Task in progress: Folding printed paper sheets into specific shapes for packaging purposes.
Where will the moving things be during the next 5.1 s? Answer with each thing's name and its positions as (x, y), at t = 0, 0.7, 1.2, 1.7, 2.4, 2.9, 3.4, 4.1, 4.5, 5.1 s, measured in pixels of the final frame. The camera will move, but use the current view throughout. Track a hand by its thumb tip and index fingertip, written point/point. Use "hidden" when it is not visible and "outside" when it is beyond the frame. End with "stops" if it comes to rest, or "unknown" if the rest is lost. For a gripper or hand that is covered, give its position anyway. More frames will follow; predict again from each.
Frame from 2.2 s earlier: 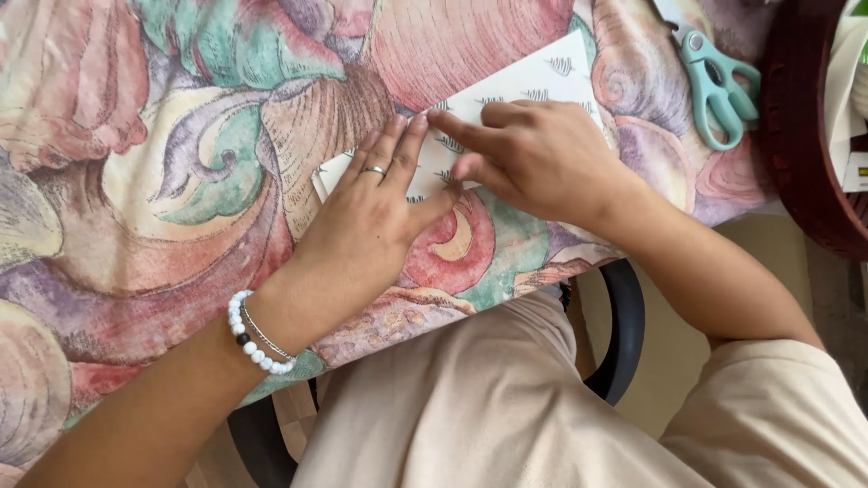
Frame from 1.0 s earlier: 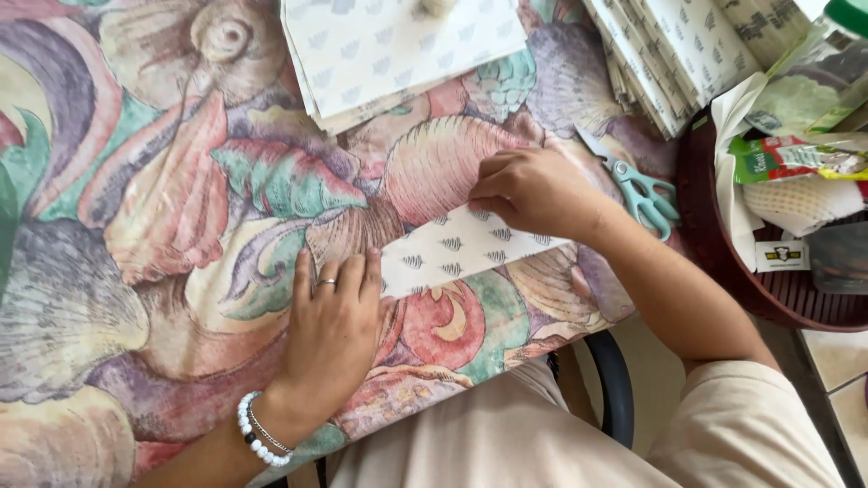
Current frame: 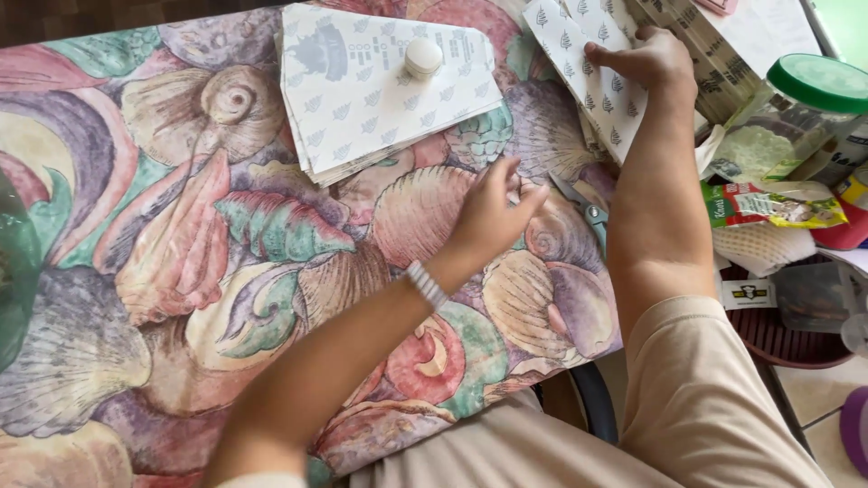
folded fern-print paper wrapper: (590, 68) (617, 104) (628, 102) hidden hidden hidden hidden hidden hidden hidden
stack of folded paper wrappers: (599, 129) (592, 46) (588, 54) (671, 35) (622, 103) (628, 105) (616, 91) (600, 89) (564, 92) (507, 186)
left hand: (548, 188)/(519, 157) (604, 77)/(573, 78) (614, 79)/(575, 88) (666, 13)/outside (525, 159)/(503, 99) (517, 173)/(491, 139) (508, 178)/(482, 136) (538, 186)/(470, 81) (537, 187)/(468, 102) (470, 265)/(274, 159)
right hand: (588, 50)/(642, 31) (608, 14)/(639, 55) (588, 40)/(622, 74) outside (572, 74)/(610, 80) (623, 97)/(618, 90) (582, 77)/(584, 47) (595, 165)/(544, 111) (529, 191)/(520, 161) (526, 177)/(478, 168)

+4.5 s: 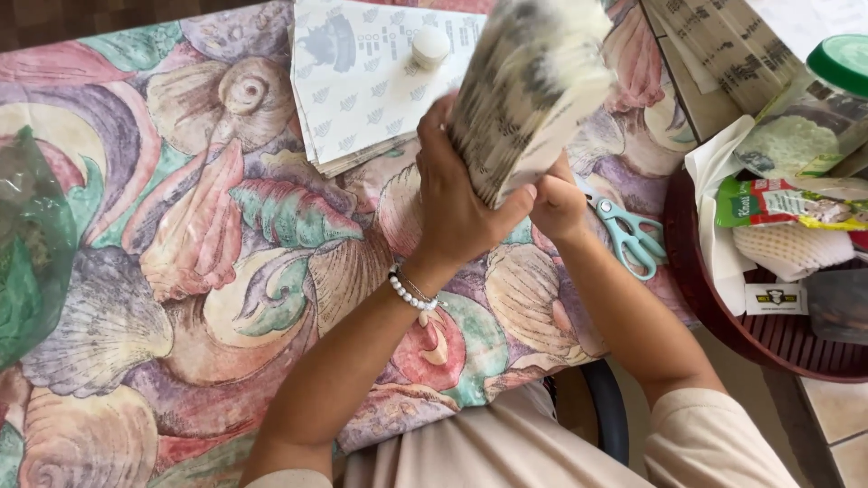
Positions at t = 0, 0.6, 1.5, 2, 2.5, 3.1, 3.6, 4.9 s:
stack of folded paper wrappers: (526, 98) (475, 188) (458, 212) (461, 213) (482, 205) (479, 207) (483, 209) (472, 220)
left hand: (525, 187)/(455, 100) (444, 266)/(247, 162) (418, 258)/(431, 172) (410, 254)/(441, 167) (417, 257)/(441, 212) (439, 258)/(419, 237) (434, 256)/(428, 236) (413, 262)/(441, 195)
right hand: (532, 188)/(522, 157) (523, 174)/(476, 164) (493, 260)/(442, 172) (495, 257)/(445, 180) (477, 250)/(475, 246) (489, 246)/(496, 245) (522, 234)/(533, 240) (466, 282)/(459, 189)

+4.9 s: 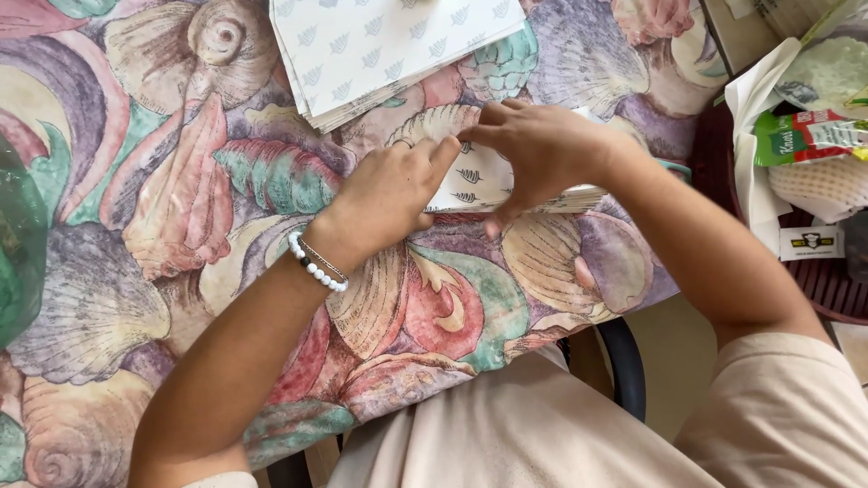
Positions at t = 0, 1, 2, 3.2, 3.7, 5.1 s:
stack of folded paper wrappers: (481, 176) (554, 70) (505, 89) (517, 148) (551, 191) outside
left hand: (419, 227)/(447, 150) (567, 133)/(508, 110) (498, 76)/(475, 61) (559, 224)/(580, 106) (589, 267)/(598, 130) (301, 73)/outside
right hand: (479, 244)/(465, 143) (535, 167)/(543, 94) (527, 117)/(519, 110) (537, 243)/(509, 101) (474, 260)/(507, 163) outside

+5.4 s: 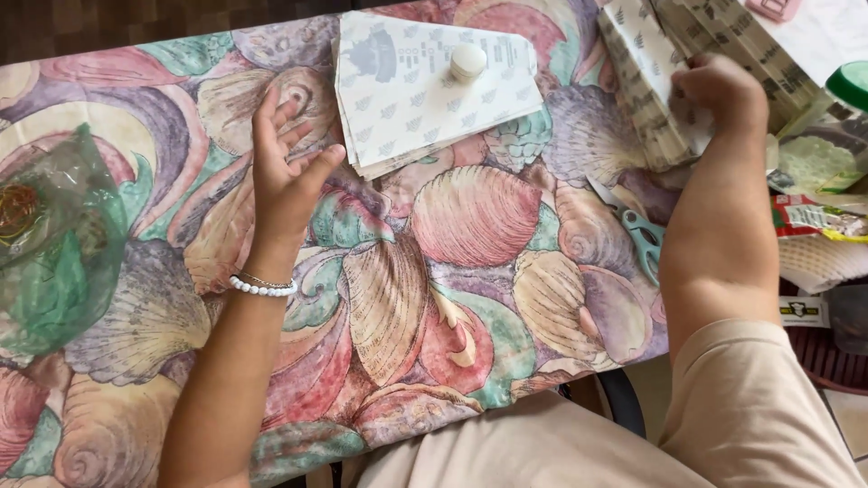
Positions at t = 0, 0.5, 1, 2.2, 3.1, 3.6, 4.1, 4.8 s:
stack of folded paper wrappers: (654, 81) (672, 86) stops
white printed paper sheets: hidden hidden (424, 80) (427, 78) (427, 79) (427, 75) (427, 73) (398, 124)
left hand: (335, 146)/(276, 88) (389, 163)/(312, 100) (397, 148)/(336, 88) (382, 121)/(385, 149) (385, 124)/(388, 144) (373, 127)/(390, 136) (381, 116)/(400, 111) (346, 101)/(337, 100)
right hand: (681, 82)/(687, 70) (445, 126)/(432, 101) (421, 131)/(417, 104) (417, 137)/(405, 105) (424, 116)/(431, 69) (423, 125)/(421, 92) (423, 123)/(423, 90) (394, 216)/(382, 175)

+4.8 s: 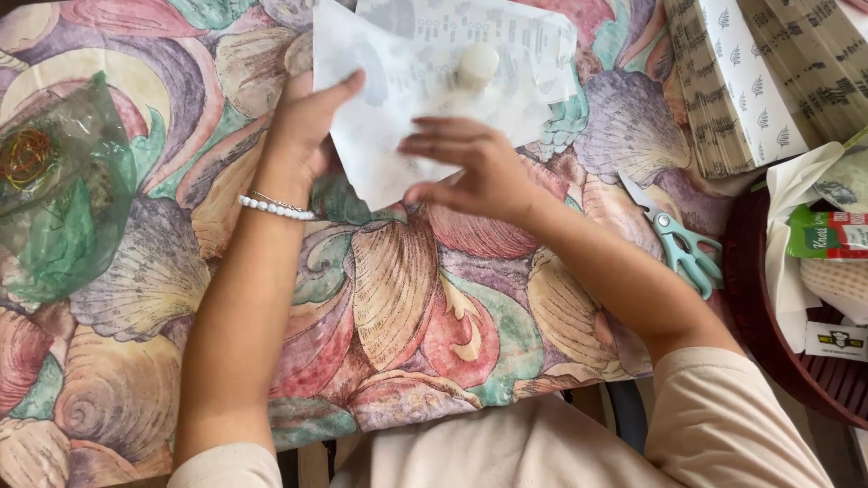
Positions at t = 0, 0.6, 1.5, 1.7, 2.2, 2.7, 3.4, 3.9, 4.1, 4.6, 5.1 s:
white printed paper sheets: (420, 102) (370, 116) (367, 146) (432, 115) (467, 114) (474, 140) (469, 140) (454, 150) (450, 158) (452, 153) (424, 161)
left hand: (367, 73)/(358, 71) (280, 155)/(268, 120) (283, 162)/(259, 130) (325, 126)/(294, 91) (369, 127)/(364, 109) (366, 138)/(365, 134) (364, 154)/(364, 141) (346, 166)/(348, 152) (344, 167)/(348, 160) (343, 170)/(341, 160) (337, 175)/(337, 163)
right hand: (407, 201)/(399, 156) (465, 48)/outside unknown

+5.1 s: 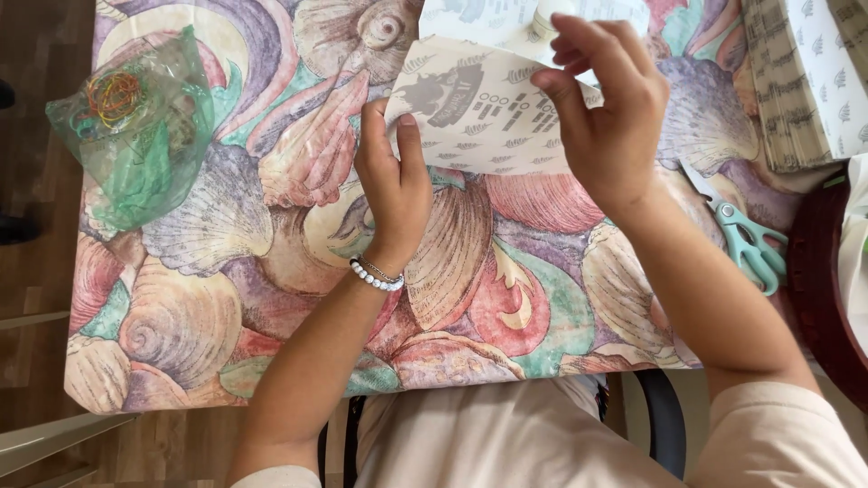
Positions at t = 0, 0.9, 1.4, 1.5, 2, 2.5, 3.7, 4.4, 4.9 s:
white printed paper sheets: (488, 111) (495, 243) (502, 244) (502, 245) (505, 244) (502, 251) (501, 251) (513, 252) (522, 246)
left hand: (404, 118)/(403, 108) (425, 200)/(408, 159) (429, 178)/(434, 177) (425, 176)/(430, 177) (422, 178)/(419, 185) (419, 182)/(419, 194) (414, 185)/(416, 190) (444, 207)/(459, 184) (445, 212)/(467, 180)
right hand: (540, 62)/(559, 22) (527, 132)/(517, 139) (491, 171)/(487, 168) (491, 171)/(486, 168) (499, 177)/(497, 174) (505, 187)/(496, 186) (500, 187)/(483, 189) (523, 184)/(496, 185) (581, 173)/(564, 176)

